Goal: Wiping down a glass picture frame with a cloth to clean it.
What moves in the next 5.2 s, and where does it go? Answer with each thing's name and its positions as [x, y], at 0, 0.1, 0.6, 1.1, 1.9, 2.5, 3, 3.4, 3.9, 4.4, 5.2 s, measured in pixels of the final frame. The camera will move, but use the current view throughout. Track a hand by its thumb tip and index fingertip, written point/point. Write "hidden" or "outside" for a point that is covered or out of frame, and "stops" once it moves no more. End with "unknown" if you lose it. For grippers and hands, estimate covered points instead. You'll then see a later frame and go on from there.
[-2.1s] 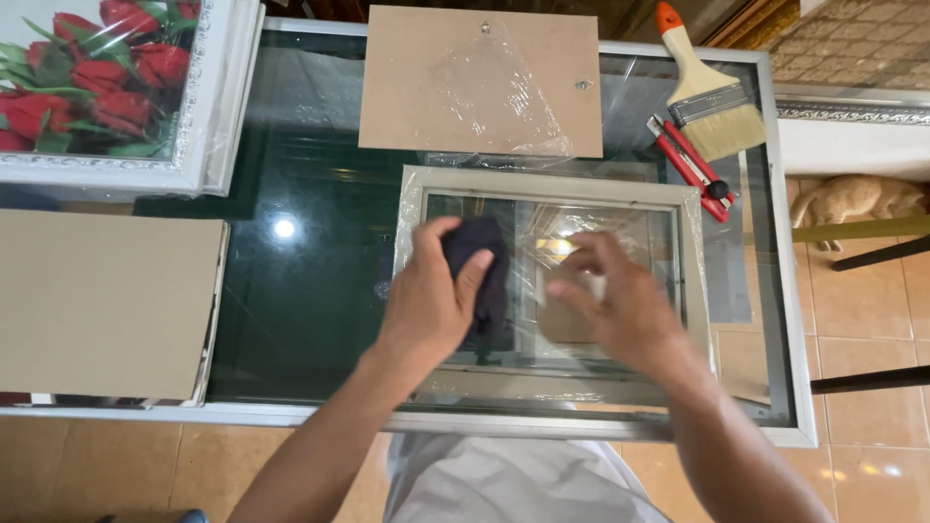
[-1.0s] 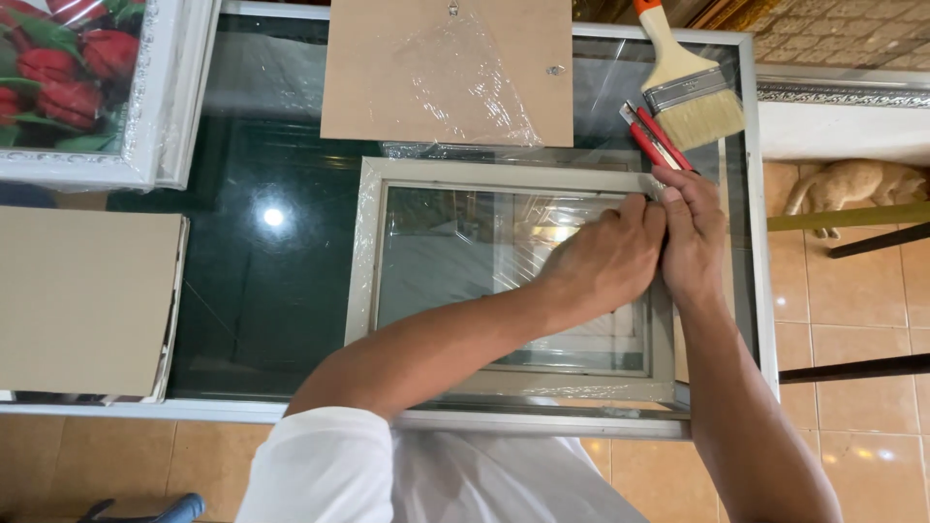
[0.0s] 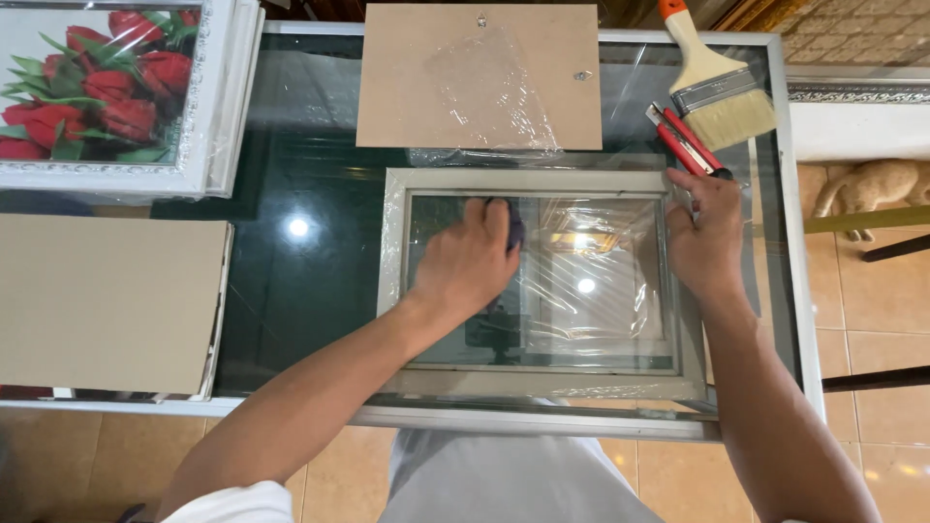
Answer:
dark navy cloth: [510, 237] [558, 238] [601, 250] [456, 262] [601, 299] [500, 304] [651, 297] [422, 271] [623, 249] [490, 233] [641, 251]
left hand: [509, 246]/[494, 211] [558, 252]/[545, 211] [594, 266]/[589, 229] [459, 268]/[436, 237] [586, 327]/[597, 280] [498, 313]/[494, 273] [637, 312]/[637, 273] [422, 264]/[396, 229] [619, 250]/[612, 218] [489, 236]/[466, 206] [637, 223]/[636, 208]

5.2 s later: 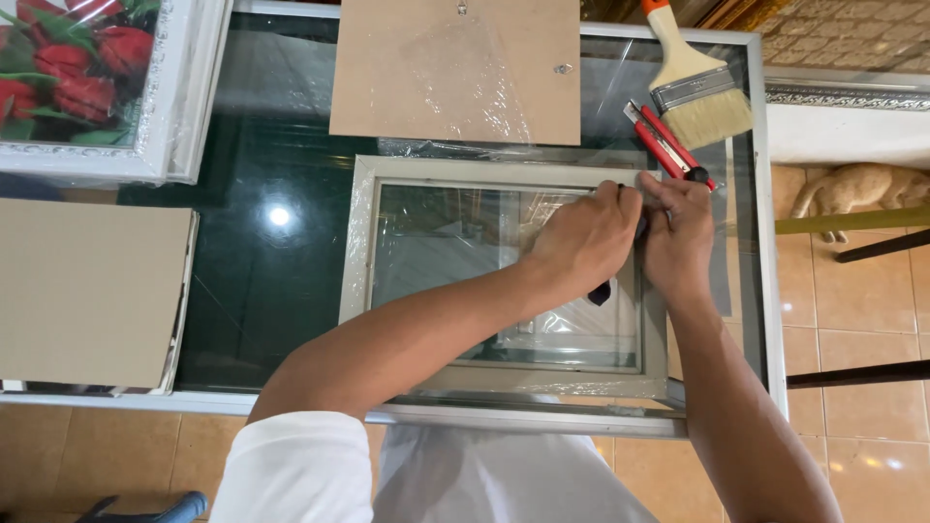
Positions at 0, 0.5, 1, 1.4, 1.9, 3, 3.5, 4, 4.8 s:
dark navy cloth: [619, 247] [617, 281] [600, 227] [561, 326] [534, 339] [498, 227] [484, 208] [472, 292] [423, 213]
left hand: [616, 218]/[616, 203] [614, 277]/[621, 247] [593, 224]/[588, 194] [539, 329]/[559, 311] [492, 336]/[538, 331] [467, 212]/[507, 210] [446, 198]/[489, 190] [442, 270]/[485, 280] [385, 219]/[432, 194]
right hand: [658, 210]/[640, 178] [661, 199]/[640, 175] [642, 198]/[641, 181] [643, 205]/[641, 176] [640, 204]/[638, 177] [642, 206]/[638, 178] stops

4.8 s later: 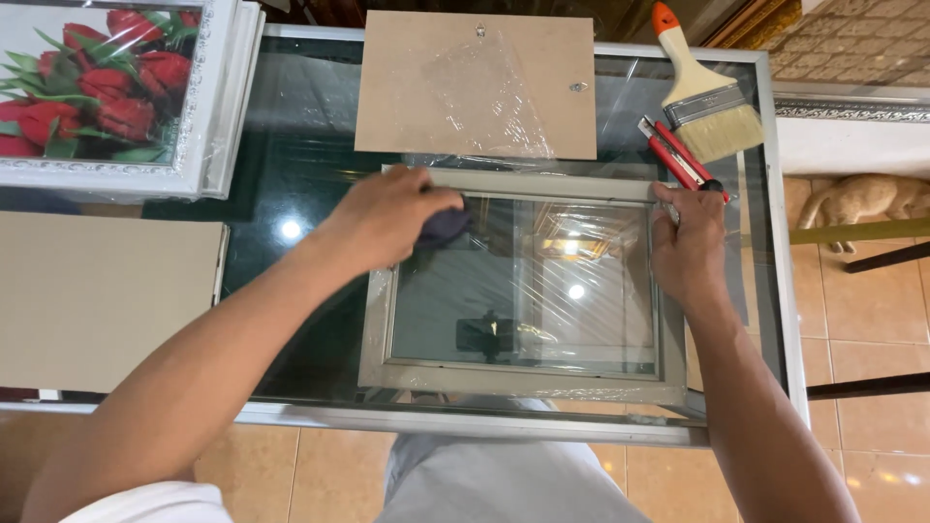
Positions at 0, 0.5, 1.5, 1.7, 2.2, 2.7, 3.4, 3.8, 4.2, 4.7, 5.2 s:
dark navy cloth: [443, 224] [608, 259] [633, 251] [646, 246] [473, 250] [616, 270] [648, 263] [452, 270] [581, 272] [506, 300] [608, 309]
left hand: [406, 229]/[452, 205] [602, 265]/[602, 229] [622, 241]/[615, 208] [637, 250]/[625, 214] [472, 259]/[454, 219] [606, 272]/[600, 241] [630, 259]/[627, 232] [454, 280]/[440, 241] [571, 279]/[562, 247] [495, 305]/[490, 268] [590, 317]/[591, 292]
right hand: [661, 217]/[654, 190] [672, 199]/[658, 184] [700, 189]/[663, 184] [690, 190]/[673, 198] [685, 186]/[669, 192] [696, 187]/[670, 196] [703, 190]/[663, 187] [680, 190]/[664, 193] [692, 185]/[671, 197] stops

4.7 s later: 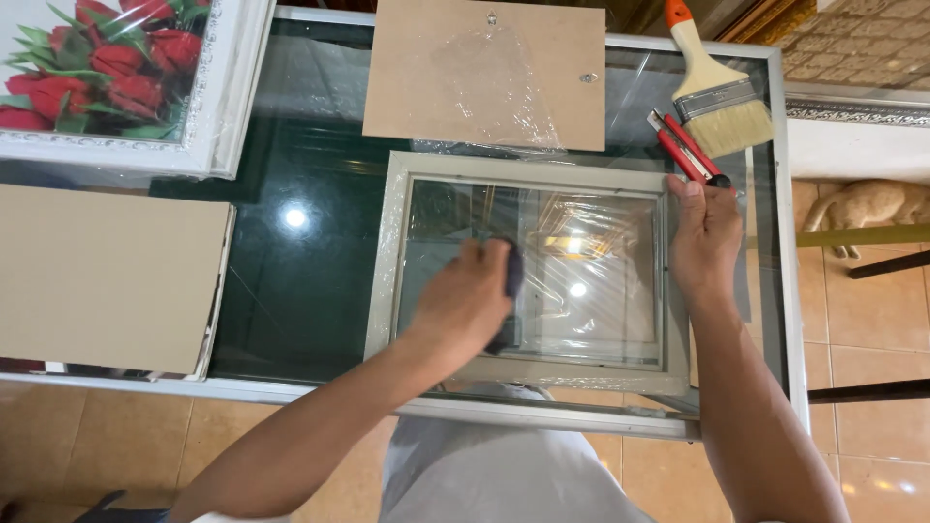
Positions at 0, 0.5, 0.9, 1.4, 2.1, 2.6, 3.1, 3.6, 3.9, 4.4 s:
dark navy cloth: [509, 288] [610, 300] [561, 296] [601, 258] [448, 256] [668, 239] [454, 220] [629, 234] [442, 230] [664, 241]
left hand: [498, 293]/[493, 256] [592, 307]/[594, 282] [539, 304]/[546, 277] [593, 257]/[586, 245] [440, 256]/[423, 223] [647, 222]/[646, 219] [447, 225]/[430, 197] [609, 222]/[606, 205] [434, 236]/[413, 207] [650, 224]/[647, 208]
right hand: [692, 180]/[674, 187] [694, 177]/[675, 184] [690, 183]/[669, 180] [692, 182]/[677, 180] [695, 186]/[681, 191] [708, 185]/[675, 182] [705, 189]/[676, 186] [710, 190]/[675, 189] [706, 189]/[677, 188] [712, 184]/[673, 182]

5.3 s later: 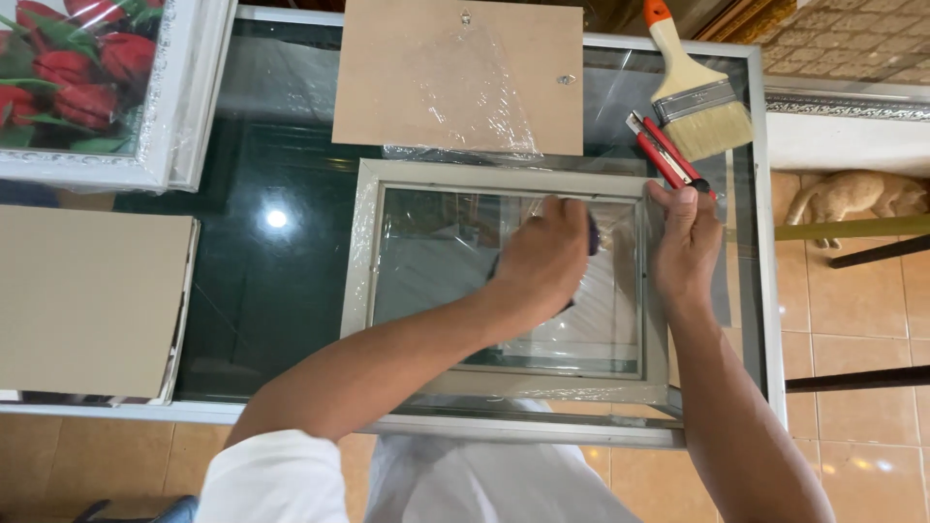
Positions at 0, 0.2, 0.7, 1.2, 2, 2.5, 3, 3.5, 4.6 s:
dark navy cloth: [586, 243] [650, 244] [409, 254] [641, 246] [497, 276] [575, 302] [504, 294] [561, 279] [493, 253]
left hand: [568, 238]/[565, 220] [631, 229]/[629, 220] [405, 261]/[388, 211] [626, 260]/[627, 249] [486, 289]/[476, 255] [554, 309]/[558, 291] [496, 302]/[483, 268] [546, 281]/[545, 254] [486, 253]/[474, 229]

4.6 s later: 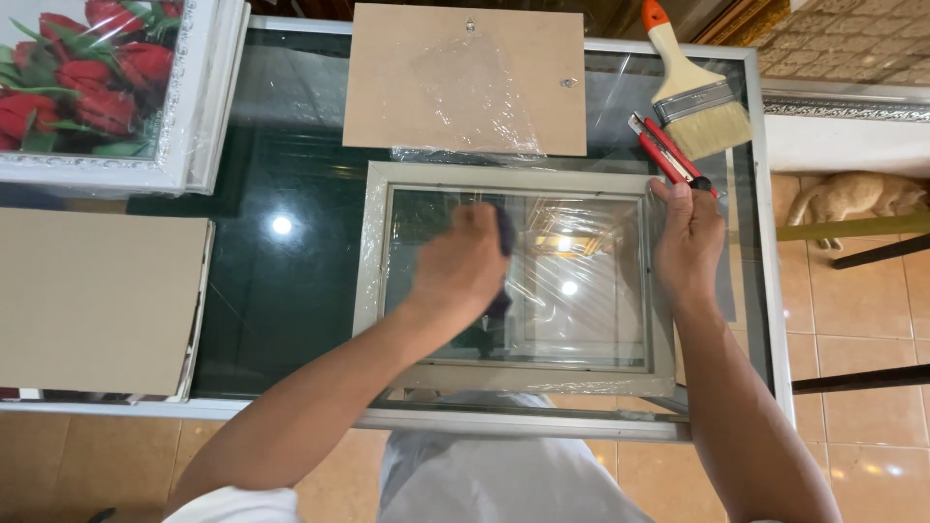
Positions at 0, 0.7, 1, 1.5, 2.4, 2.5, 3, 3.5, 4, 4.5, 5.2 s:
dark navy cloth: [500, 250] [638, 273] [534, 244] [475, 248] [546, 232] [458, 226] [610, 240] [396, 229] [630, 276] [445, 273] [385, 313]
left hand: [493, 250]/[481, 228] [636, 233]/[630, 219] [524, 243]/[520, 217] [489, 250]/[455, 200] [381, 164]/[379, 169] [382, 167]/[381, 170] [390, 169]/[378, 168] stops
right hand: [679, 185]/[657, 194] [684, 185]/[655, 193] [657, 189]/[650, 190] [587, 240]/[590, 177] [542, 252]/[544, 208] [456, 245]/[458, 203] [609, 259]/[613, 220] [398, 254]/[402, 212] [629, 298]/[638, 254] [447, 292]/[454, 249] [395, 342]/[395, 295]

